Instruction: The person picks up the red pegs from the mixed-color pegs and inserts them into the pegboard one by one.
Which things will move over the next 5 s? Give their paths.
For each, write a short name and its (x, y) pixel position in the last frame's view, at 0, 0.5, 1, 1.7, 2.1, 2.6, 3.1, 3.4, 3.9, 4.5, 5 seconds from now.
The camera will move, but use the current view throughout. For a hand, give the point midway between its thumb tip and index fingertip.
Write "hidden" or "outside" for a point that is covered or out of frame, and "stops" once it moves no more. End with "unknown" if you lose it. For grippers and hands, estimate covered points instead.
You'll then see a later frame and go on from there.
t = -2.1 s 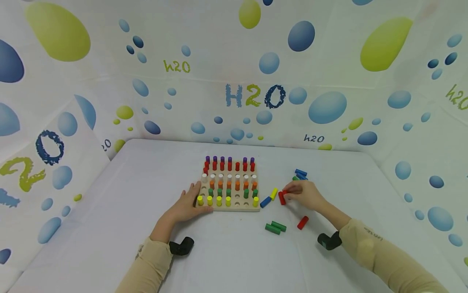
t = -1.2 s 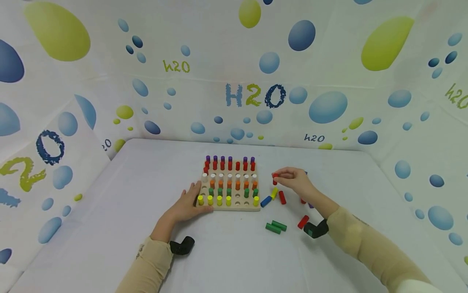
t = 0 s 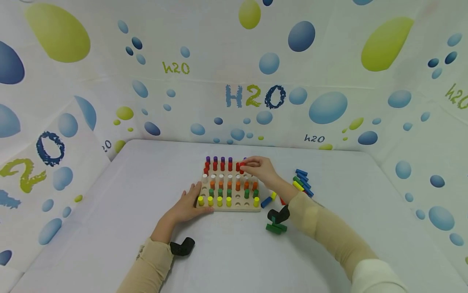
red peg: (242, 168) (231, 165) (223, 165) (215, 165) (214, 166) (214, 168) stops
right hand: (237, 165) (225, 163) (217, 162) (207, 162) (207, 162) (206, 167) (207, 170) (205, 170) (212, 167) (228, 168) (244, 173)

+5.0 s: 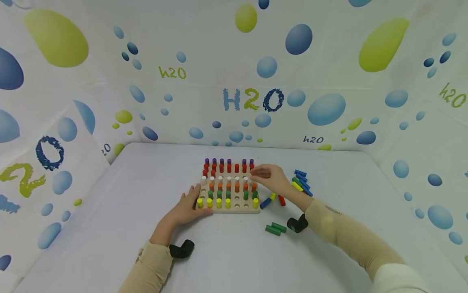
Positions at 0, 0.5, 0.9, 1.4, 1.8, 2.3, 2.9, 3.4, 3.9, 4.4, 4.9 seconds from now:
red peg: (282, 200) (282, 200) (282, 200) (282, 200) (282, 200) (282, 197) (281, 194) (283, 193) (284, 194) (281, 188) (271, 185)
right hand: (245, 175) (259, 178) (267, 182) (273, 189) (274, 198) (275, 198) (273, 196) (273, 196) (277, 192) (275, 185) (266, 182)

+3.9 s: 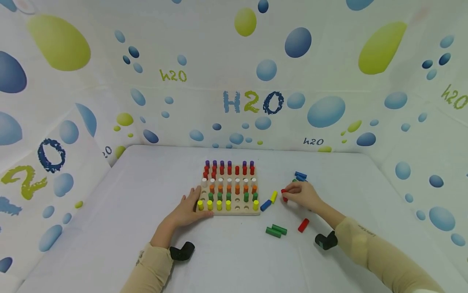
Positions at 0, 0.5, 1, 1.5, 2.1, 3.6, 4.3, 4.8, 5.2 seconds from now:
red peg: (284, 195) (281, 189) (272, 186) (258, 179) (237, 170) (222, 174) stops
right hand: (278, 193) (275, 187) (266, 184) (253, 176) (231, 167) (215, 173) (217, 172) (227, 171) (234, 174)

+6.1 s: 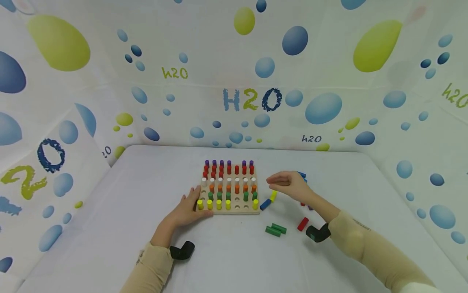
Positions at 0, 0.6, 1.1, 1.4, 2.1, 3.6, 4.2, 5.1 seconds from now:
red peg: (303, 224) (303, 224) (303, 224) (303, 224) (302, 226) (300, 212) (292, 204) (269, 187)
right hand: (262, 183) (276, 194) (288, 206) (291, 214) (295, 228) (292, 216) (286, 204) (263, 186)

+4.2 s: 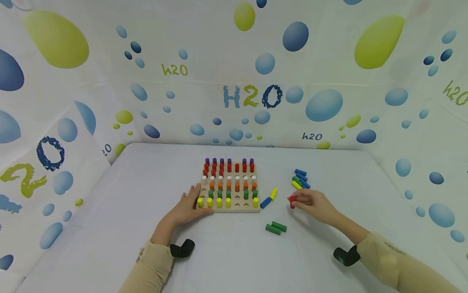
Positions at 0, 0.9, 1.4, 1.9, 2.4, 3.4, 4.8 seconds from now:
red peg: (292, 202) (269, 185) (257, 179) (242, 172) (236, 168) (229, 170) (229, 173)
right hand: (286, 202) (263, 183) (251, 177) (237, 171) (230, 167) (223, 170) (228, 170)

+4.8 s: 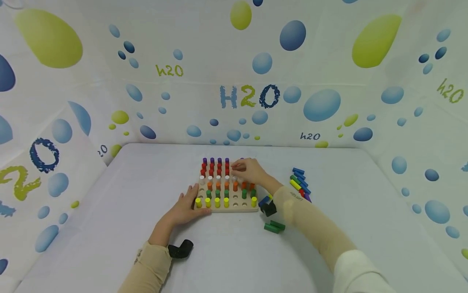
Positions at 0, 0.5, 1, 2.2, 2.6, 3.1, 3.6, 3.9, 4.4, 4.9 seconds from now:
red peg: (302, 193) (302, 193) (302, 193) (302, 193) (302, 193) (302, 196) (301, 197) (300, 197) (296, 192) (290, 182)
right hand: (225, 170) (235, 167) (248, 167) (283, 180) (289, 186) (293, 197) (295, 201) (296, 200) (289, 193) (285, 181)

